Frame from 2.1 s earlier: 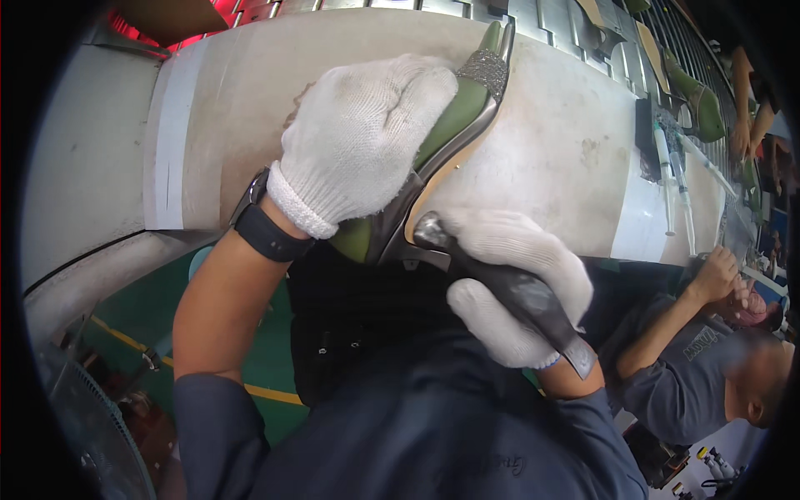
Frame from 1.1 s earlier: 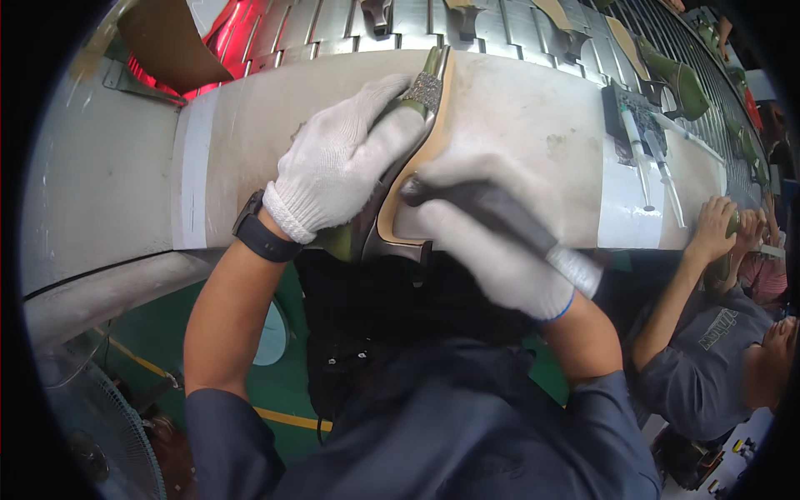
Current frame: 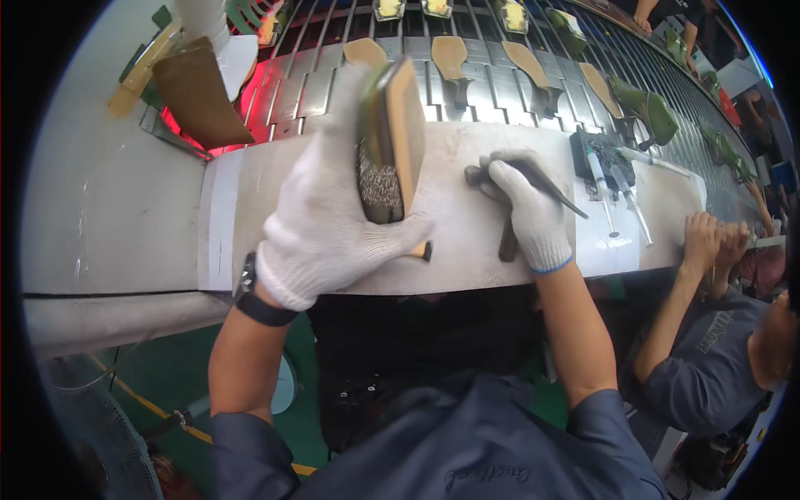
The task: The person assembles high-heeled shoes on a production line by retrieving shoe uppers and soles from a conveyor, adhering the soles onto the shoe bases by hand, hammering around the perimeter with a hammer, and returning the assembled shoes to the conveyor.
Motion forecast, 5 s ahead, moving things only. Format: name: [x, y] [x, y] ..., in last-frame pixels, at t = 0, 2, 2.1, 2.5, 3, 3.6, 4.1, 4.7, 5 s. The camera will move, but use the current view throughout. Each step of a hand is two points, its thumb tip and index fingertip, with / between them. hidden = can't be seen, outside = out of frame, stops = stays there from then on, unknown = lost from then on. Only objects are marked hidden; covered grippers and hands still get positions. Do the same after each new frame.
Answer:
assembled high-heeled shoe on green last: [388, 156] [366, 223] [370, 221] [373, 224] [369, 224] [373, 223] [366, 219] stops
cobbler's hammer: [522, 185] [487, 328] [491, 323] [477, 282] [472, 271] [476, 336] [468, 205] [420, 159] [431, 156]
left hand: [414, 204]/[356, 64] [416, 268]/[389, 244] [422, 274]/[390, 245] [419, 279]/[404, 257] [410, 278]/[401, 257] [419, 278]/[406, 253] [422, 284]/[405, 275] [427, 293]/[424, 281] [425, 286]/[415, 271]
right hand: [499, 163]/[491, 156] [459, 323]/[457, 294] [462, 319]/[460, 289] [473, 284]/[463, 265] [444, 291]/[437, 259] [441, 349]/[433, 315] [443, 228]/[437, 215] [397, 173]/[404, 163] [396, 177]/[398, 169]

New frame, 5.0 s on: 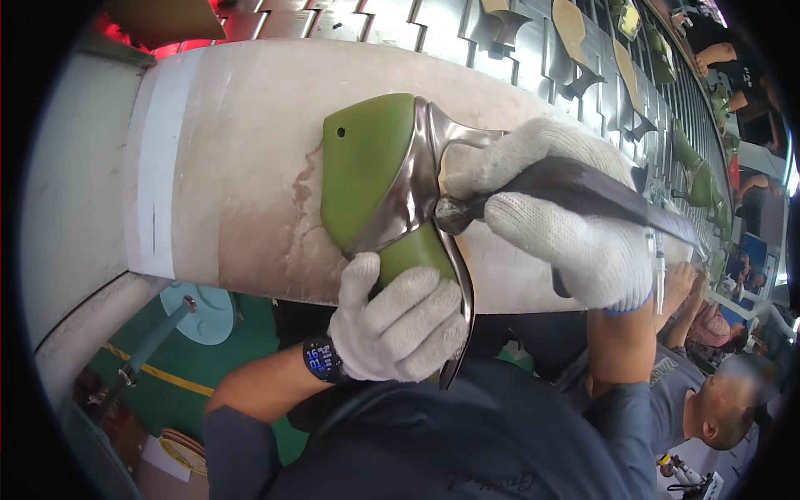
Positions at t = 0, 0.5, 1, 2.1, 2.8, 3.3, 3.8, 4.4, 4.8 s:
assembled high-heeled shoe on green last: [400, 219] [410, 228] [398, 220] [400, 248] outside stops
cobbler's hammer: [565, 194] [550, 175] [549, 242] [574, 181] stops
shoe upper on green last: [660, 56] [660, 56] [660, 56] [660, 56] [660, 56] [660, 56] outside outside [287, 284]
tan sole with heel: [629, 87] [629, 87] [629, 87] [629, 87] [629, 87] [652, 75] [622, 9] [470, 183] [471, 254]
left hand: [452, 312]/[460, 316] [451, 301]/[450, 299] [453, 293]/[441, 294] [204, 321]/[259, 209] [368, 233]/[357, 189] [360, 250]/[334, 211] [321, 266]/[304, 238] [241, 239]/[276, 115] [298, 240]/[294, 190]
right hand: [499, 202]/[487, 169] [509, 203]/[496, 181] [505, 292]/[502, 255] [590, 248]/[488, 211] outside [653, 81]/[657, 87] [623, 21]/[646, 23] [503, 187]/[624, 50] [431, 247]/[403, 218]

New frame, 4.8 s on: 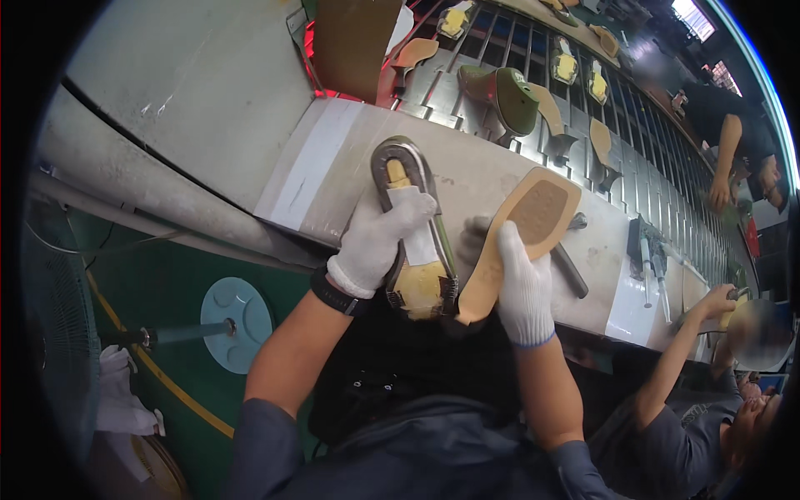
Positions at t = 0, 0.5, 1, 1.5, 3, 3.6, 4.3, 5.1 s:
shoe upper on green last: [412, 231] [425, 233] [422, 228] [415, 224] [544, 253] [572, 221] [605, 285] [603, 312]
tan sole with heel: [519, 240] [548, 213] [515, 212] [516, 210] [598, 230] [573, 302] [578, 337] [553, 324]
left hand: [431, 203]/[429, 186] [397, 171]/[425, 184] [396, 162]/[430, 178] [362, 156]/[403, 161] [503, 276]/[521, 210] [541, 274]/[546, 187] [566, 225]/[568, 159] [591, 376]/[602, 243]
right hand: [497, 226]/[481, 218] [536, 199]/[545, 189] [524, 235]/[508, 254] [506, 236]/[506, 247] [565, 257]/[575, 246] [570, 360]/[570, 343] [562, 346]/[548, 331] [535, 349]/[512, 339]

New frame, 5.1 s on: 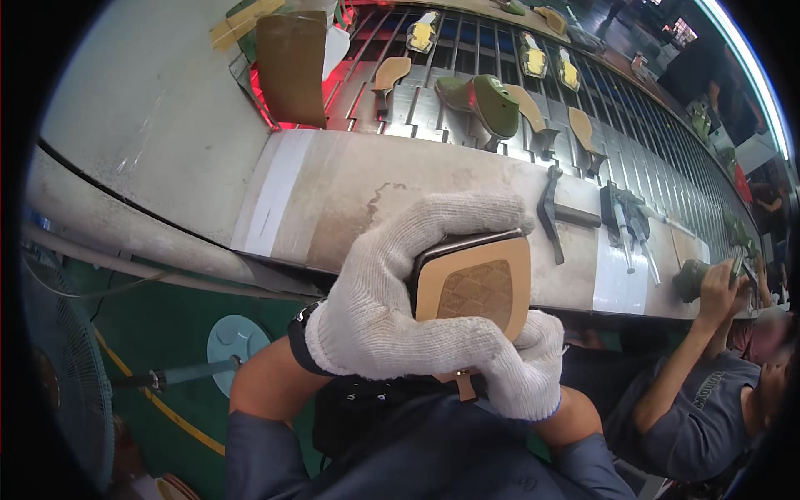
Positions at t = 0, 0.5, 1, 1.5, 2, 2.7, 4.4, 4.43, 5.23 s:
shoe upper on green last: [431, 256] [431, 262] [441, 299] [407, 289] [427, 255] [400, 268] [409, 268] [410, 253] [385, 270]
tan sole with heel: [475, 300] [471, 312] [494, 301] [450, 343] [488, 257] [456, 259] [438, 306] [445, 289] [403, 292]
left hand: [504, 349]/[502, 199] [490, 293]/[493, 204] [447, 206]/[509, 202] [458, 278]/[447, 259] [434, 120]/[501, 135] [412, 198]/[453, 147] [362, 176]/[410, 202] [358, 176]/[403, 197] [393, 167]/[429, 193]
right hand: [463, 330]/[442, 324] [464, 337]/[444, 334] [488, 318]/[463, 313] [432, 367]/[437, 370] [497, 250]/[467, 253] [458, 275]/[445, 279] [489, 261]/[487, 188] [520, 230]/[513, 186] [417, 262]/[408, 213]

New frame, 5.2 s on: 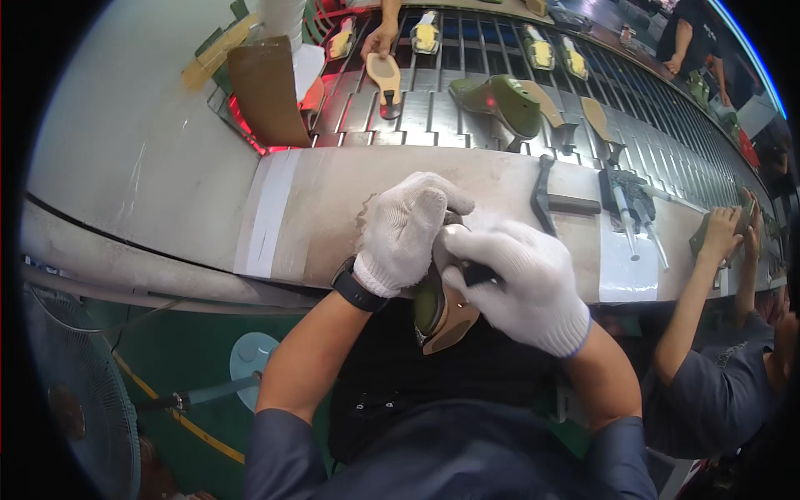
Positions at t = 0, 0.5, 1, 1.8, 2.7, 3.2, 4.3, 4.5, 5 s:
shoe upper on green last: [432, 287] [420, 273] [413, 272] [441, 256] [453, 255] [460, 256] [450, 239] [456, 231] [462, 239]
tan sole with heel: [452, 306] [436, 293] [429, 290] [468, 269] [482, 260] [488, 256] [456, 269] [461, 263] [475, 273]
left hand: [433, 187]/[462, 204] [393, 167]/[455, 198] [403, 167]/[457, 197] [456, 145]/[472, 150] [478, 173]/[486, 158] [482, 155]/[488, 160] [455, 288]/[440, 230] [467, 287]/[452, 228] [452, 269]/[455, 212]
right hand: [461, 275]/[453, 232] [455, 275]/[440, 227] [445, 264]/[433, 217] [460, 190]/[476, 176] [468, 207]/[481, 180] [480, 240]/[488, 203] [472, 270]/[465, 209] [475, 262]/[469, 204] [482, 263]/[475, 210]

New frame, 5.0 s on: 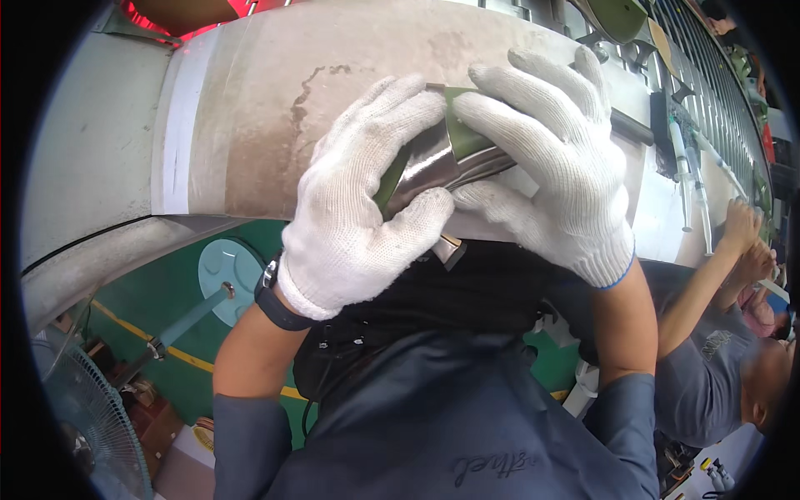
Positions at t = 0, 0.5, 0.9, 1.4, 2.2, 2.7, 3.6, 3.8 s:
cobbler's hammer: [621, 125] [621, 125] [621, 125] [621, 125] [621, 125] [607, 110] [594, 215] [627, 220]
shoe upper on green last: [444, 147] [446, 148] [488, 140] [500, 128] [480, 136] [490, 130] [514, 134] [528, 125]
tan sole with heel: [460, 206] [465, 192] [502, 189] [520, 165] [487, 183] [513, 166] [531, 149] [555, 131]
left hand: [424, 193]/[434, 102] [418, 180]/[440, 106] [463, 192]/[481, 121] [458, 189]/[463, 99] [460, 190]/[464, 105] [438, 200]/[446, 115] [488, 184]/[547, 87] [496, 181]/[560, 86]
right hand: [473, 189]/[470, 103] [482, 177]/[475, 105] [510, 185]/[518, 101] [541, 165]/[554, 62] [474, 181]/[484, 99] [617, 126]/[619, 94] [586, 200]/[573, 162] [591, 206]/[607, 157]

